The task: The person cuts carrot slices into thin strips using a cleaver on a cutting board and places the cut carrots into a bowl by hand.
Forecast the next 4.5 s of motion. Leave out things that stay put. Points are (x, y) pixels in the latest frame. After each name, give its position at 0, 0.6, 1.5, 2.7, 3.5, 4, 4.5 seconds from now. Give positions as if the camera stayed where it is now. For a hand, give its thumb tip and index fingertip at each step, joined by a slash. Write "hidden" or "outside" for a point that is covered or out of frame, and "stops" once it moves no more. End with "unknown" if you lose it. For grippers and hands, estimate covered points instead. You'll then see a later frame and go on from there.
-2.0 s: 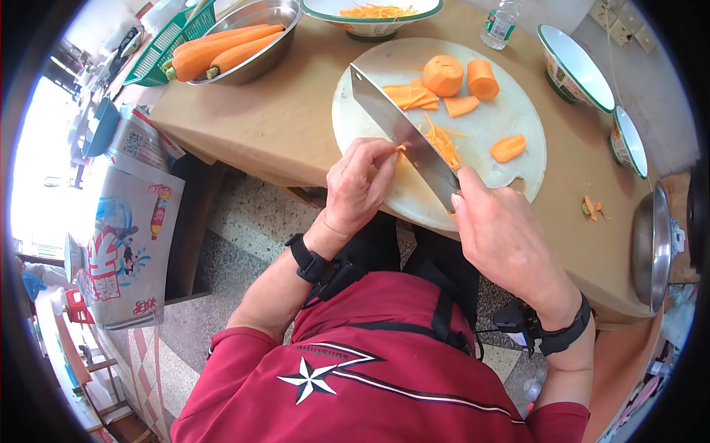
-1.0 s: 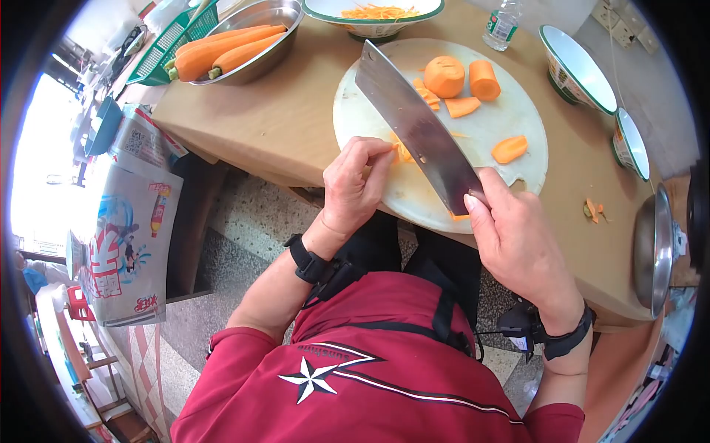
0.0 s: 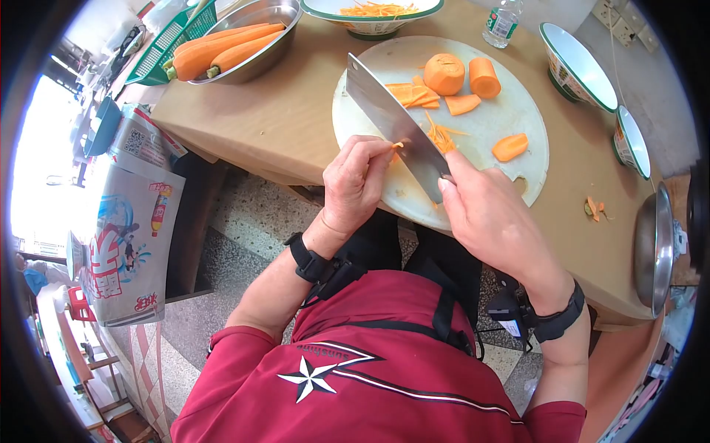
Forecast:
steel cleaver with black handle: (402, 128) (424, 152) (420, 170) (407, 159) (390, 139) (375, 128) (406, 126)
thin carrot slice: (396, 150) (399, 166) (391, 170) (390, 170) (397, 170) stops
left hand: (388, 153)/(389, 149) (380, 172)/(391, 162) (393, 207)/(391, 173) (390, 202)/(389, 173) (387, 193)/(390, 165) stops
right hand: (446, 185)/(453, 181) (469, 202)/(475, 197) (471, 226)/(467, 204) (459, 213)/(465, 203) (439, 186)/(446, 177) (427, 175)/(431, 165) (451, 167)/(464, 167)

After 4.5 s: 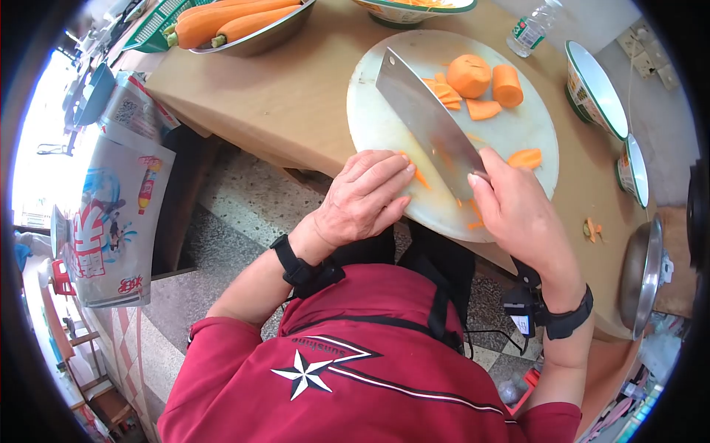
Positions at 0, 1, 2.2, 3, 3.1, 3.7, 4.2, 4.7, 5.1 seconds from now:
steel cleaver with black handle: (433, 128) (432, 148) (420, 149) (434, 124) (435, 134) (431, 145) (426, 145) (410, 130) (388, 101)
right hand: (474, 178)/(486, 180) (480, 210)/(490, 206) (471, 209)/(480, 202) (479, 182)/(494, 184) (482, 192)/(495, 194) (478, 202)/(490, 202) (474, 204)/(479, 196) (455, 182)/(464, 179) (429, 140)/(437, 138)

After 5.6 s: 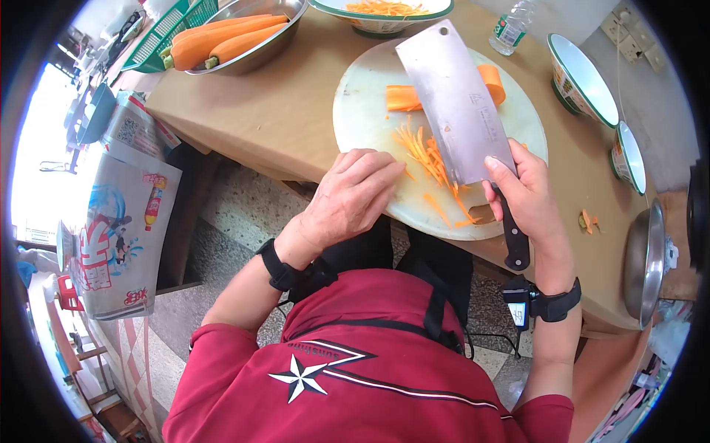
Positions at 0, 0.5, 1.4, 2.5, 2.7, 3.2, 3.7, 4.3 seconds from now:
steel cleaver with black handle: (458, 113) (467, 120) (473, 117) (483, 118) (485, 119) (497, 116) stops
bunch of carrot strips: (425, 154) (425, 154) (425, 154) (425, 154) (425, 154) (425, 154) (439, 158) (428, 109)
left hand: (385, 189)/(400, 168) (422, 162)/(433, 122) (401, 88)/(451, 128) (435, 118)/(455, 145) (420, 114)/(444, 138) (406, 164)/(453, 132) (424, 148)/(431, 142) (421, 117)/(423, 109)
right hand: (487, 157)/(479, 163) (487, 165)/(474, 159) (490, 167)/(477, 162) (494, 167)/(482, 159) (495, 167)/(483, 159) (501, 163)/(491, 156) stops

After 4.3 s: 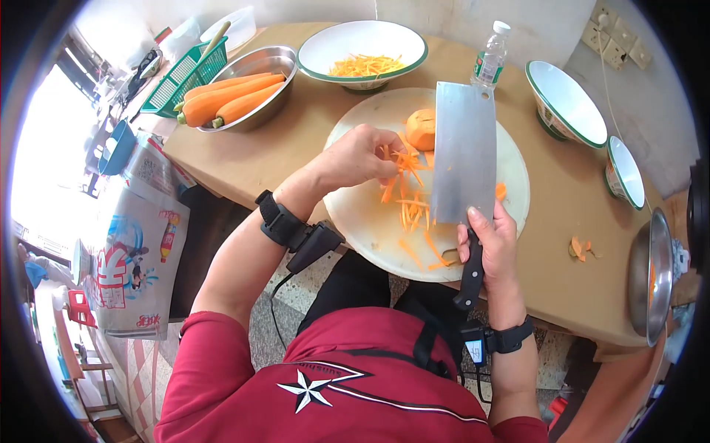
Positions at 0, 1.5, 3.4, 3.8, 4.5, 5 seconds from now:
bunch of carrot strips: (401, 163) (363, 64) stops
left hand: (393, 171)/(397, 163) (339, 65)/(347, 58) (372, 120)/(418, 154) (403, 186)/(408, 179) (413, 242)/(425, 216) (406, 206)/(409, 198)

